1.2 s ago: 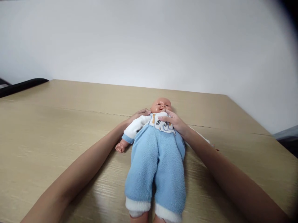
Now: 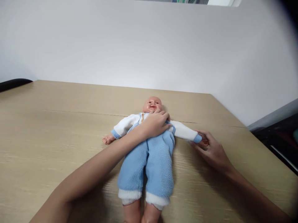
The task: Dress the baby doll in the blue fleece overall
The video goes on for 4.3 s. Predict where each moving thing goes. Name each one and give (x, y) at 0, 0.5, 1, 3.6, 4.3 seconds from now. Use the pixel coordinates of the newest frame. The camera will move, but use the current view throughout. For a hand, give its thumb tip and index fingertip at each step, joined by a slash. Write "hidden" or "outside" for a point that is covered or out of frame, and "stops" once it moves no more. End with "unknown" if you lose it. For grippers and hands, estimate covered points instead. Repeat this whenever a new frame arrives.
left hand: (171, 124)/(168, 122) (176, 126)/(175, 125) (171, 122)/(171, 123) (163, 116)/(161, 112) (159, 115)/(162, 112)
right hand: (190, 142)/(193, 132) (172, 126)/(174, 118) (173, 131)/(169, 125) unknown

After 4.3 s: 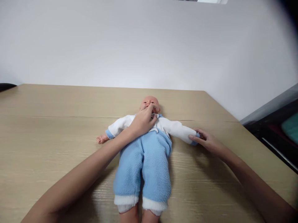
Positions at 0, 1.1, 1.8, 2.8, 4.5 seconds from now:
blue fleece overall: (144, 152) (145, 154) (145, 153) (139, 154) (108, 139)
left hand: (155, 115)/(158, 112) (169, 133)/(164, 131) (176, 139)/(181, 123) unknown
right hand: (188, 135)/(188, 133) (170, 137)/(173, 135) (187, 140)/(192, 128) (157, 140)/(155, 131) (133, 133)/(136, 132)

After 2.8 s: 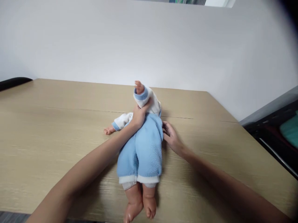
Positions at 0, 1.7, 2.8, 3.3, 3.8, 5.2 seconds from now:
baby doll: hidden hidden hidden hidden (138, 120) (153, 128)
blue fleece overall: (142, 144) (116, 130) (116, 130) (120, 130) (133, 134) (151, 144)
right hand: (158, 133)/(158, 125) (137, 125)/(140, 125) (138, 132)/(141, 124) (146, 127)/(149, 123) (168, 138)/(171, 136) (186, 121)/(176, 123)

